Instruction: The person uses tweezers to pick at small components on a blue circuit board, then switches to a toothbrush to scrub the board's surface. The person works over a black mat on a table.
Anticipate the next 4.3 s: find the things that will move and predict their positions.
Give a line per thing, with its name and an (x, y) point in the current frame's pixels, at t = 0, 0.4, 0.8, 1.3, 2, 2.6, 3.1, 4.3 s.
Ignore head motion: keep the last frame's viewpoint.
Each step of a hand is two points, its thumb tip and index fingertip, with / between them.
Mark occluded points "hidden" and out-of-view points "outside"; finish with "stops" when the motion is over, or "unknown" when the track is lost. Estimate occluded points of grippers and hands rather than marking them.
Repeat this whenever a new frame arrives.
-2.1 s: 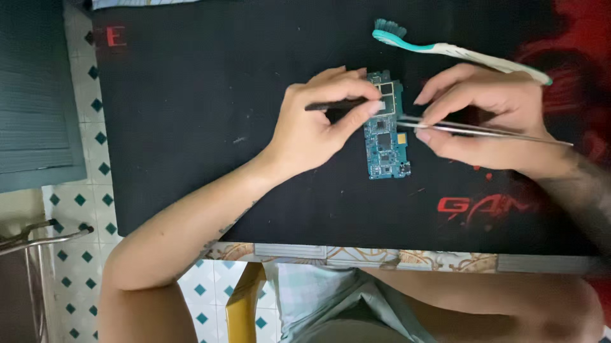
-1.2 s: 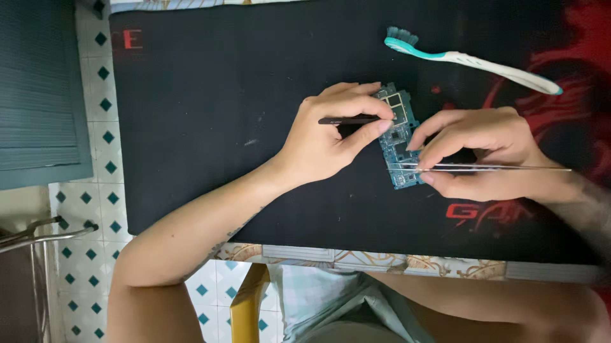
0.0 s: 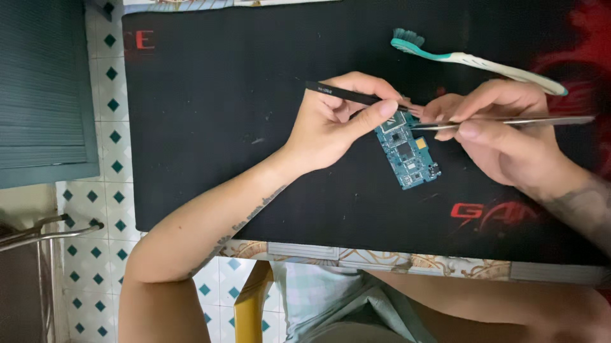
blue circuit board: (402, 144) (390, 155) (397, 148) (403, 146) stops
black tweezers: (359, 97) (359, 96) (339, 115) (350, 143) (349, 149) stops
silver tweezers: (502, 122) (498, 126) (493, 155) (497, 168) (480, 159) (483, 159) (478, 159) (477, 159)
left hand: (390, 110)/(399, 101) (385, 104)/(392, 98) (369, 127)/(376, 122) (384, 166)/(384, 155) (382, 160)/(377, 156) stops
right hand: (462, 131)/(457, 120) (461, 132)/(453, 126) (435, 171)/(434, 155) (429, 181)/(435, 170) (422, 162)/(426, 158) (424, 163)/(429, 162) stops

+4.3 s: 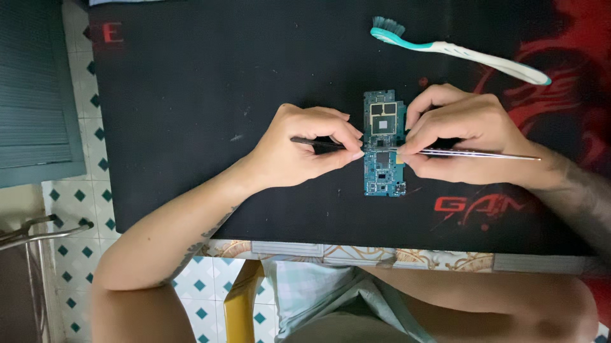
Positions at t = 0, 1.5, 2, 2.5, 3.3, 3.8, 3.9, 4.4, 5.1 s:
black tweezers: (329, 145) (328, 145) (329, 145) (329, 144) (330, 145) (338, 148) stops
silver tweezers: (456, 152) (457, 152) (461, 152) (461, 153) (466, 150) (473, 147) (474, 147) (484, 144) (477, 148)
left hand: (361, 156)/(356, 152) (362, 155)/(353, 153) (362, 156)/(356, 152) (363, 155)/(354, 153) (364, 153)/(361, 149) (368, 153)/(368, 153) stops
right hand: (402, 161)/(408, 158) (404, 158)/(407, 156) (406, 160)/(409, 155) (404, 154)/(412, 156) (404, 157)/(413, 154) (407, 158)/(415, 157) (408, 158)/(415, 157) (413, 151)/(429, 155) (410, 159)/(421, 159)

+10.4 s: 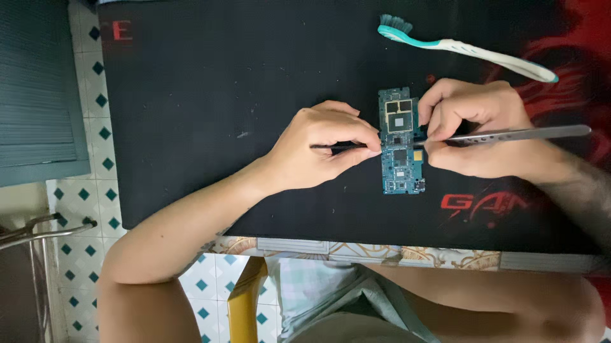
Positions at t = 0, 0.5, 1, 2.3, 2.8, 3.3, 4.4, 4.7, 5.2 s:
blue circuit board: (401, 141) (400, 141) (401, 141) (401, 142) (401, 142) (402, 142) (416, 173) stops
black tweezers: (347, 146) (348, 146) (348, 146) (348, 146) (348, 146) (348, 147) (351, 155) stops
silver tweezers: (499, 136) (484, 142) (491, 140) (488, 139) (492, 139) (499, 136) (511, 129) (496, 144) (490, 149)
left hand: (377, 149)/(377, 151) (377, 149)/(377, 151) (377, 150)/(377, 150) (378, 152)/(379, 149) (378, 151)/(379, 151) (379, 151)/(379, 151) (384, 160)/(388, 158) stops
right hand: (421, 147)/(444, 146) (415, 157)/(427, 152) (418, 152)/(432, 150) (414, 151)/(432, 150) (416, 151)/(432, 150) (418, 151)/(436, 149) (425, 155)/(449, 156) (414, 168)/(439, 166) (412, 164)/(431, 167)

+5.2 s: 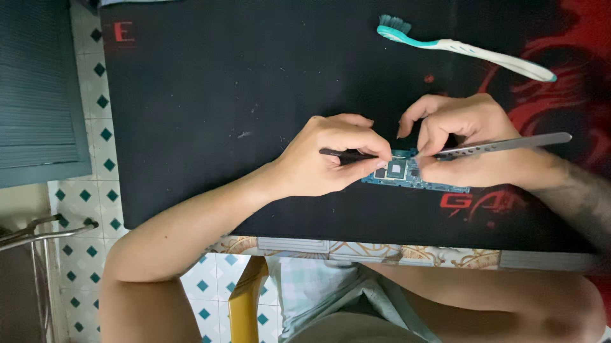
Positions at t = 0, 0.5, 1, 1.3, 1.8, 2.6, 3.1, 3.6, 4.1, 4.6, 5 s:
silver tweezers: (489, 148) (492, 150) (496, 148) (486, 161) (481, 164) (487, 161) stops
left hand: (384, 161)/(386, 161) (384, 158)/(379, 164) (387, 161)/(382, 165) (387, 169)/(382, 176) stops
right hand: (412, 163)/(431, 166) (412, 167)/(437, 167) (411, 172)/(443, 168) (414, 179)/(442, 177) (413, 181)/(438, 179) (417, 179)/(442, 177) (417, 180)/(444, 178) (417, 181)/(441, 181) (417, 179)/(441, 180) (415, 180)/(440, 181) (415, 176)/(444, 175)

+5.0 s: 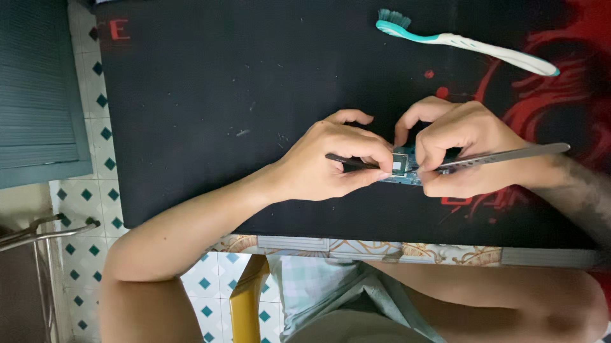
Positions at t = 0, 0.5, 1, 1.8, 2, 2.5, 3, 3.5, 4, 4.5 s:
black tweezers: (358, 163) (358, 163) (358, 163) (358, 162) (358, 162) (357, 161) (358, 161) (357, 162) (351, 158) (346, 158)
silver tweezers: (487, 159) (488, 158) (486, 159) (488, 158) (487, 158) (485, 157) (486, 158) (485, 159) (505, 47) (502, 121)
teal and white toothbrush: (466, 43) (466, 43) (466, 43) (466, 43) (466, 43) (466, 43) (466, 43) (466, 43) (466, 43) (456, 133)
left hand: (387, 169)/(383, 174) (385, 168)/(381, 176) (386, 170)/(382, 175) (387, 167)/(382, 175) (387, 167)/(382, 175) (385, 167)/(383, 173) (386, 169)/(382, 174) (386, 169)/(382, 174) (383, 168)/(378, 172) (377, 173)/(366, 177)
right hand: (414, 174)/(443, 172) (416, 175)/(441, 176) (415, 175)/(444, 174) (416, 175)/(441, 176) (415, 176)/(442, 174) (414, 176)/(442, 175) (415, 176)/(440, 177) (414, 174)/(444, 172) (449, 64)/(471, 48) (453, 106)/(461, 109)

